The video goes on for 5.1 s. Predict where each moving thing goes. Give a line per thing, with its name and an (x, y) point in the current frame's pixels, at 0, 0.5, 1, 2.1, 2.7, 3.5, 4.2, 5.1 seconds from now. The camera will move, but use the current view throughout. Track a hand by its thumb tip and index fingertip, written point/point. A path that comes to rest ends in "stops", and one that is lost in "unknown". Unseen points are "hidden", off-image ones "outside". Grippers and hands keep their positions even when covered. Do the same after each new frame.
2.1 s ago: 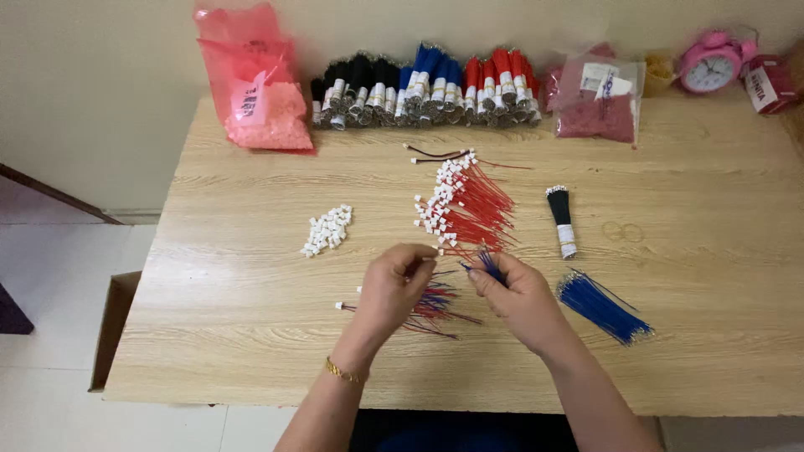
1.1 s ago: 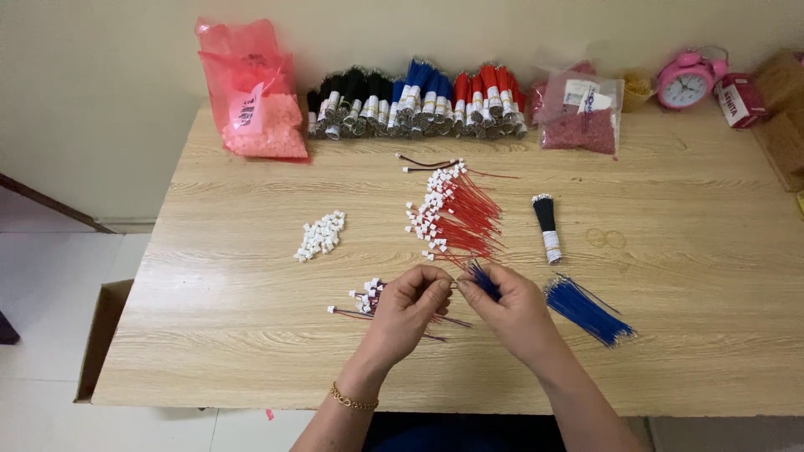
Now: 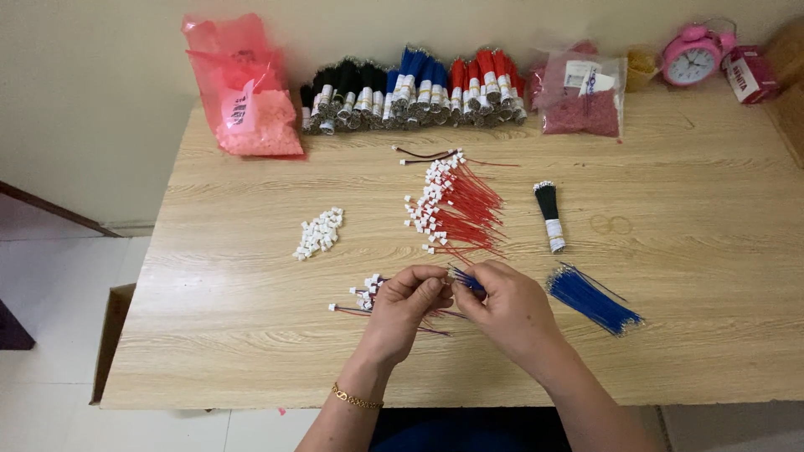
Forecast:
small bunch of blue wires: (470, 281) (461, 283) (516, 250) (505, 261) (491, 271) (496, 273) (488, 280) (454, 292)
red wire with white connector: (450, 281) (444, 281) (401, 280) hidden hidden hidden hidden hidden
red wire with white connector: hidden hidden (458, 253) (460, 257) (465, 270) (460, 275) (460, 276) (436, 290)
left hand: (436, 281)/(444, 274) (439, 283)/(444, 277) (375, 278)/(379, 273) (435, 231)/(440, 234) (462, 274)/(465, 268) (445, 274)/(452, 266) (440, 276)/(447, 260) (426, 294)/(429, 285)
right hand: (457, 285)/(464, 284) (451, 288)/(457, 287) (505, 254)/(495, 260) (483, 262)/(481, 259) (471, 273)/(469, 266) (470, 278)/(469, 273) (465, 285)/(466, 281) (440, 296)/(445, 299)

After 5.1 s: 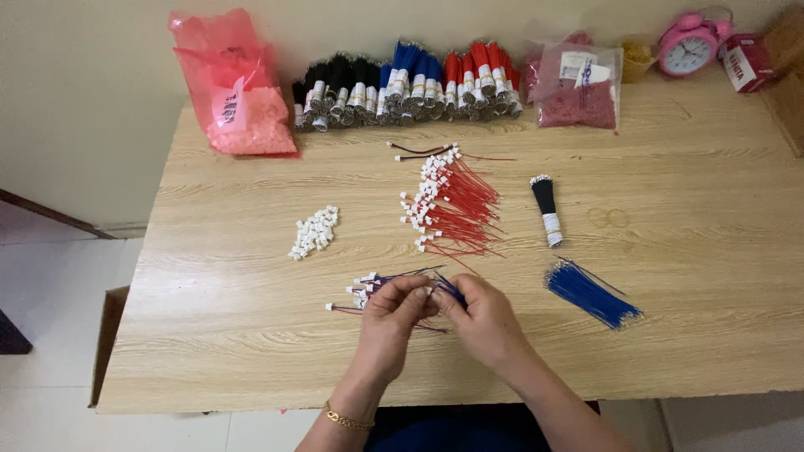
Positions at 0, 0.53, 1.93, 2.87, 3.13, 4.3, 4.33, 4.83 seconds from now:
small bunch of blue wires: (452, 290) (497, 249) (480, 273) (489, 275) (483, 283) (457, 276) (465, 271) (481, 259)
red wire with white connector: hidden hidden (461, 274) (460, 279) (457, 281) (434, 288) (427, 286) hidden
left hand: (424, 292)/(426, 283) (398, 257)/(395, 248) (455, 275)/(456, 268) (449, 281)/(445, 262) (448, 283)/(442, 265) (423, 293)/(419, 277) (417, 290)/(414, 274) (426, 256)/(426, 247)
right hand: (438, 294)/(443, 298) (493, 254)/(485, 261) (469, 280)/(466, 280) (475, 278)/(476, 272) (469, 286)/(472, 284) (452, 287)/(448, 295) (455, 282)/(448, 294) (481, 268)/(479, 265)

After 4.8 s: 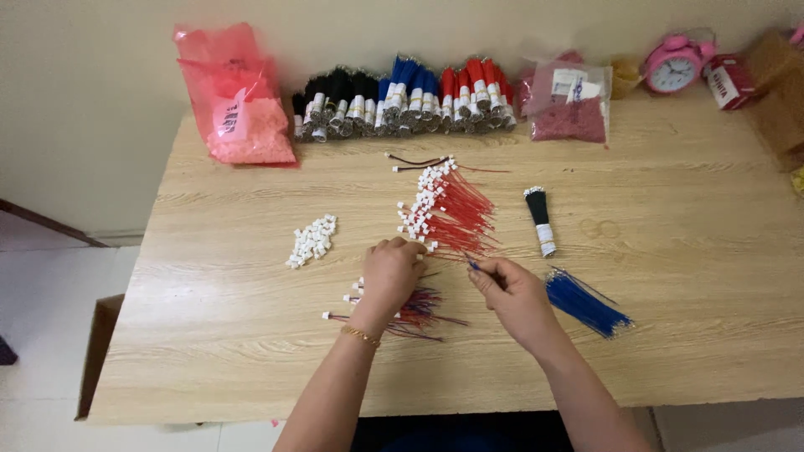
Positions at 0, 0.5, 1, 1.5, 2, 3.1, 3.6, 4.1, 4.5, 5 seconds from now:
small bunch of blue wires: (476, 266) (478, 263) (468, 277) (483, 285) (489, 286) (476, 287) (482, 282) (473, 285) (454, 291) (489, 250)
red wire with white connector: (448, 259) (450, 272) (458, 277) (460, 284) (459, 280) (457, 287) (457, 286) (456, 288) (435, 299) hidden
left hand: (422, 263)/(422, 255) (423, 260)/(422, 257) (451, 277)/(452, 270) (453, 282)/(456, 281) (443, 285)/(448, 267) (445, 291)/(443, 281) (444, 287)/(444, 277) (449, 291)/(449, 280) (431, 304)/(432, 294) (401, 268)/(403, 258)
right hand: (476, 275)/(474, 272) (480, 270)/(476, 270) (467, 284)/(465, 274) (468, 287)/(466, 285) (470, 287)/(470, 284) (464, 292)/(467, 289) (468, 288)/(469, 285) (464, 289)/(466, 287) (443, 295)/(446, 298) (490, 260)/(481, 262)

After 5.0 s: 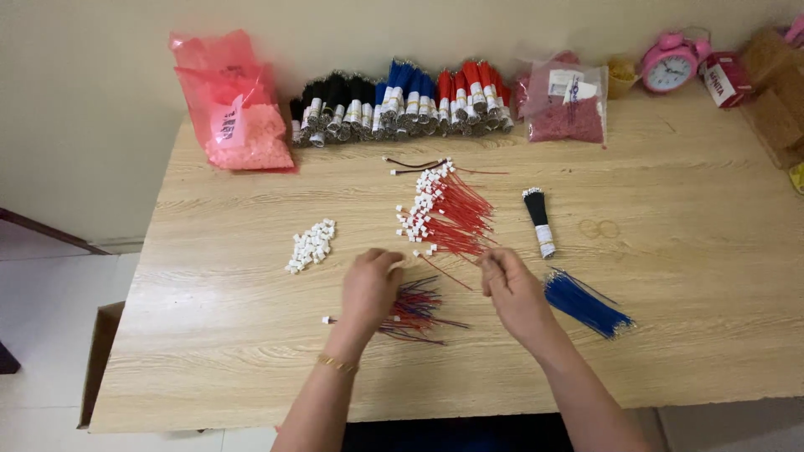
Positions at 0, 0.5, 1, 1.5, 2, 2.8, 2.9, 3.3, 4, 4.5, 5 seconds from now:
small bunch of blue wires: (487, 251) (468, 262) (464, 279) (477, 282) (477, 286) (463, 288) (457, 289) (491, 248) (473, 262) (485, 285) (489, 289)
red wire with white connector: (443, 270) (433, 260) (453, 281) (456, 293) (452, 295) (452, 285) (447, 286) hidden hidden hidden hidden
red wire with white connector: hidden hidden hidden hidden hidden hidden hidden (459, 252) (451, 251) (457, 276) (457, 285)
left hand: (400, 271)/(402, 260) (413, 263)/(415, 257) (442, 278)/(445, 270) (446, 285)/(449, 282) (433, 282)/(442, 276) (439, 284)/(447, 278) (435, 289)/(440, 283) (386, 279)/(382, 272) (426, 256)/(420, 249) (444, 277)/(447, 271) (441, 280)/(446, 271)
right hand: (488, 261)/(479, 263) (474, 269)/(465, 263) (463, 282)/(460, 281) (463, 285)/(461, 284) (461, 294)/(461, 292) (449, 291)/(456, 286) (440, 293)/(450, 289) (491, 255)/(481, 251) (479, 272)/(478, 268) (469, 285)/(465, 277) (471, 284)/(468, 284)

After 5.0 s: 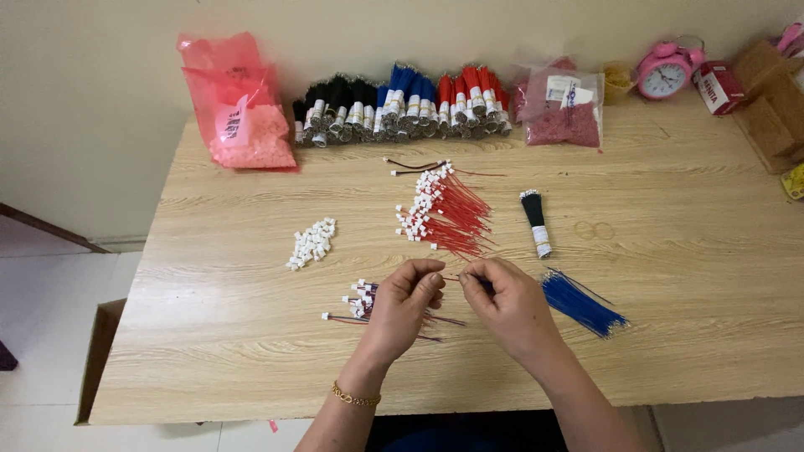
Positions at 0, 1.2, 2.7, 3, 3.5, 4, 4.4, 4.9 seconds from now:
red wire with white connector: (452, 279) (432, 287) hidden hidden hidden hidden hidden hidden
red wire with white connector: hidden (455, 250) (443, 281) (446, 284) (448, 289) (445, 290) (448, 293) (424, 287)
left hand: (437, 276)/(443, 267) (421, 285)/(427, 286) (434, 279)/(433, 268) (433, 284)/(433, 272) (430, 291)/(435, 280) (431, 289)/(436, 280) (439, 294)/(440, 287) (411, 285)/(418, 281)
right hand: (466, 279)/(463, 279) (437, 290)/(435, 296) (456, 276)/(454, 271) (452, 288)/(453, 289) (453, 294)/(459, 298) (456, 295)/(460, 299) (458, 294)/(463, 298) (462, 286)/(461, 279)

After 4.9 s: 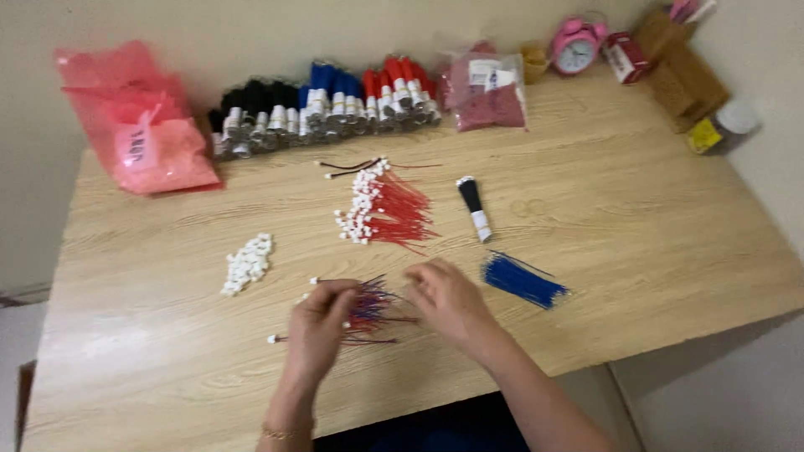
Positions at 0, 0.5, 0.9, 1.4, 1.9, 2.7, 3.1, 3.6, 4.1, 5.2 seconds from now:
thick bunch of blue wires: hidden (503, 268) (527, 236) (555, 205) (430, 250) (425, 246) (414, 275) (416, 282) (419, 280) (403, 291)
red wire with white connector: hidden hidden hidden hidden hidden (374, 230) (389, 278) (391, 284) (389, 289) (381, 296)
left hand: (353, 294)/(360, 290) (316, 304)/(316, 294) (321, 303)/(320, 292) (334, 278)/(333, 265) (366, 234)/(364, 217) (349, 229)/(345, 226) (384, 278)/(386, 271) (385, 287)/(388, 288) (382, 289)/(376, 276) (363, 293)/(373, 285)
right hand: (405, 288)/(405, 279) (507, 275)/(516, 267) (529, 243)/(532, 247) (558, 212)/(554, 211) (438, 256)/(430, 262) (410, 257)/(407, 258) (394, 278)/(394, 274) (399, 291)/(397, 288) (400, 289)/(400, 293) (390, 302)/(397, 289)

